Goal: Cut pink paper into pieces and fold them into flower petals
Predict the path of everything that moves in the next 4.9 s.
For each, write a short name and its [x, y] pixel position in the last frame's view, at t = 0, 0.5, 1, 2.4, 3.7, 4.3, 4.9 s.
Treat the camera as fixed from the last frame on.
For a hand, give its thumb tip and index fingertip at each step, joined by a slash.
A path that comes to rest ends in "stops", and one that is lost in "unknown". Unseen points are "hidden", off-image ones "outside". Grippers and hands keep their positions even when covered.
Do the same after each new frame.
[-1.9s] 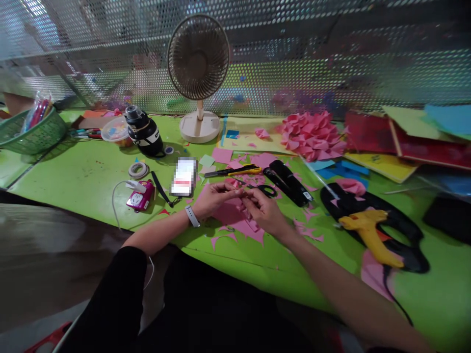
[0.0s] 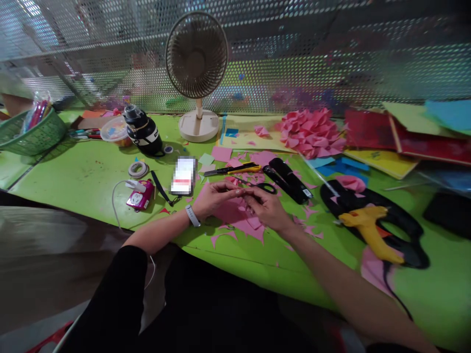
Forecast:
folded pink paper petal: [244, 193] [243, 193] [243, 194] [237, 183] [234, 185] [234, 183] [231, 175]
left hand: [239, 193]/[240, 190] [240, 193]/[239, 191] [240, 194]/[240, 190] [239, 194]/[235, 190] [228, 171]/[229, 180] [229, 187]/[229, 178] [225, 178]/[223, 175]
right hand: [242, 195]/[237, 194] [242, 197]/[238, 195] [243, 195]/[238, 196] [254, 191]/[244, 185] [242, 198]/[235, 194] [248, 192]/[242, 193] [285, 171]/[284, 165]

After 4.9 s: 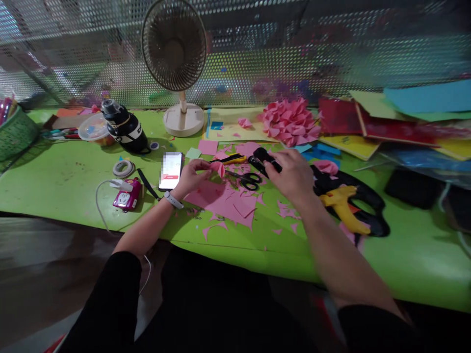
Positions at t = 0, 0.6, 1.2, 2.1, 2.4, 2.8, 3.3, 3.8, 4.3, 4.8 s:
yellow hot glue gun: [341, 204] [341, 204] [341, 204] [341, 199] [352, 200] [353, 181] [247, 167] [254, 168] [259, 168] [244, 179]
folded pink paper petal: [218, 169] [217, 165] [227, 179] [226, 172] [227, 174] [226, 175] [229, 176] [233, 180] [221, 169] [215, 168]
left hand: [212, 172]/[210, 168] [216, 169]/[211, 169] [224, 180]/[221, 179] [221, 175]/[218, 172] [223, 178]/[220, 176] [223, 178]/[218, 177] [223, 179]/[219, 177] [228, 186]/[224, 182] [219, 174]/[210, 173] [217, 174]/[208, 172]
right hand: [267, 161]/[266, 155] [266, 166]/[269, 158] [266, 164]/[267, 154] [337, 218]/[343, 207] [352, 215]/[360, 203] [316, 193]/[328, 185] [236, 179]/[242, 173] [238, 181]/[243, 178] [241, 181]/[245, 179] [232, 193]/[235, 192]

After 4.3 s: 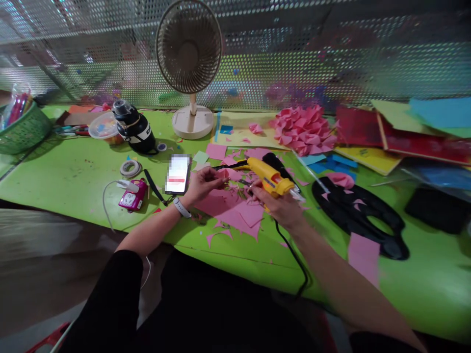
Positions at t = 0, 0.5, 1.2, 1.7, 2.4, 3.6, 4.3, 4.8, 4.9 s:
yellow hot glue gun: [270, 178] [254, 188] [252, 189] [251, 189] [249, 190] [289, 182] [359, 218] [358, 225] [358, 225]
folded pink paper petal: [230, 176] [224, 174] [223, 174] [222, 175] [221, 172] [223, 172] [222, 167] stops
left hand: [228, 181]/[218, 178] [226, 181]/[216, 178] [225, 182]/[216, 179] [225, 182]/[216, 180] [225, 181]/[216, 178] [225, 179]/[216, 177] [225, 174]/[217, 172] [221, 171]/[216, 172] [221, 170]/[216, 172]
right hand: [250, 190]/[254, 188] [239, 201]/[243, 200] [238, 202]/[242, 201] [240, 200]/[240, 200] [238, 201]/[240, 201] [271, 192]/[283, 191] [347, 227]/[365, 224] [235, 198]/[230, 198] [230, 196]/[226, 197]

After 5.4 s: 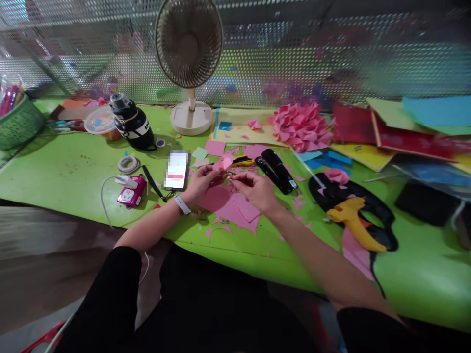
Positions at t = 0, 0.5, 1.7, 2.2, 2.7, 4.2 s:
folded pink paper petal: [225, 163] [228, 166] [233, 171] [231, 167] [234, 171] [236, 172]
left hand: [223, 169]/[216, 171] [227, 178]/[220, 172] [231, 181]/[223, 174] [228, 178]/[222, 173] [230, 182]/[229, 179] [231, 187]/[231, 181]
right hand: [231, 181]/[231, 182] [230, 180]/[234, 181] [231, 180]/[233, 177] [231, 179]/[233, 179] [241, 174]/[242, 173] [246, 174]/[248, 171]

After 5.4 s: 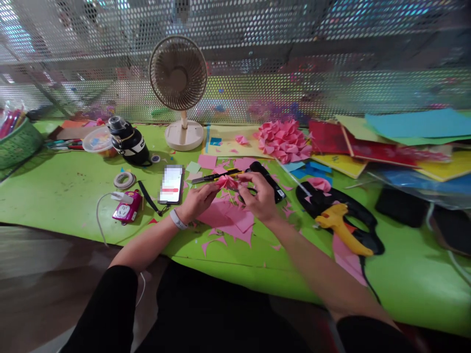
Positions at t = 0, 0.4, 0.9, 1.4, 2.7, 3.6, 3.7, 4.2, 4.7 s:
small pink paper square: hidden hidden hidden hidden hidden hidden hidden [223, 168] [209, 182]
left hand: [217, 193]/[221, 188] [216, 191]/[220, 186] [218, 190]/[215, 183] [212, 184]/[210, 178] [218, 189]/[218, 181] [227, 208]/[228, 210] [227, 208]/[228, 210] [222, 192]/[224, 196] [213, 180]/[210, 185]
right hand: [241, 185]/[238, 178] [233, 187]/[232, 181] [233, 188]/[231, 178] [233, 187]/[231, 177] [233, 193]/[228, 179] unknown

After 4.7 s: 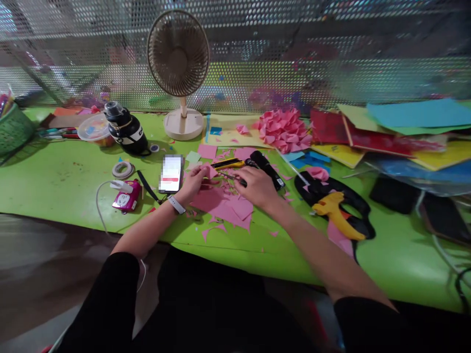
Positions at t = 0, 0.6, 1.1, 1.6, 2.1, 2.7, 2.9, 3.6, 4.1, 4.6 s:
small pink paper square: [209, 172] [213, 179] [216, 176] [222, 175] [223, 177] [224, 179] [222, 180] [211, 189] [212, 181] [214, 173]
black scissors: [237, 178] [237, 178] [237, 178] [237, 178] [237, 178] [237, 178] [237, 178] [237, 178] [243, 183] [251, 185]
left hand: [213, 169]/[210, 174] [217, 180]/[213, 179] [216, 181]/[221, 168] [217, 179]/[221, 175] [219, 181]/[224, 177] [222, 184]/[224, 180] [223, 187]/[224, 175] [214, 195]/[209, 186] [217, 188]/[211, 185] [220, 179]/[214, 179]
right hand: [233, 180]/[227, 174] [228, 177]/[226, 178] [226, 177]/[223, 178] [227, 173]/[226, 174] [226, 176]/[223, 176] [226, 179]/[224, 180] [227, 179]/[224, 180] [235, 173]/[232, 172] [248, 190]/[248, 187] [254, 193]/[259, 192]

